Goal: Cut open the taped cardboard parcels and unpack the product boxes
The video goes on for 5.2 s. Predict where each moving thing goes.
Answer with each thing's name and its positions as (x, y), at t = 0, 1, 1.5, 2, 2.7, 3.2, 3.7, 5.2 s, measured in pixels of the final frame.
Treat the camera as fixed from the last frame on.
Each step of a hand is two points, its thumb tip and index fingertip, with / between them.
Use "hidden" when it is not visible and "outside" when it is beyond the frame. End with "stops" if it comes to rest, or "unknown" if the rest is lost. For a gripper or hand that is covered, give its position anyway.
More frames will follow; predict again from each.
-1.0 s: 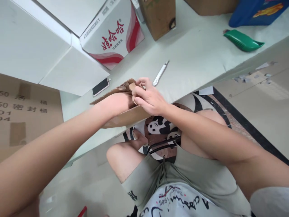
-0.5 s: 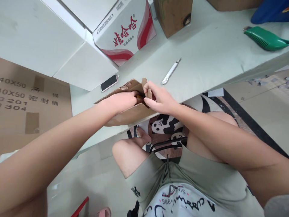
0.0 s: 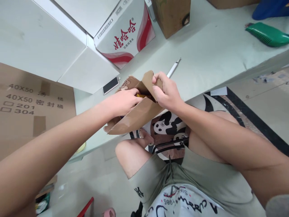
open brown cardboard parcel: (136, 105) (139, 106) (139, 103) (143, 95) (142, 96) (142, 95) (138, 92) (136, 98)
small yellow product box: (140, 96) hidden hidden (138, 88) (126, 100) (126, 100) (122, 96) (127, 95)
right hand: (155, 89)/(154, 85) (150, 91)/(150, 80) (151, 82)/(161, 90) (156, 74)/(164, 85) (158, 76)/(166, 86) (157, 77)/(166, 87) (157, 76)/(165, 86) (141, 115)/(142, 73)

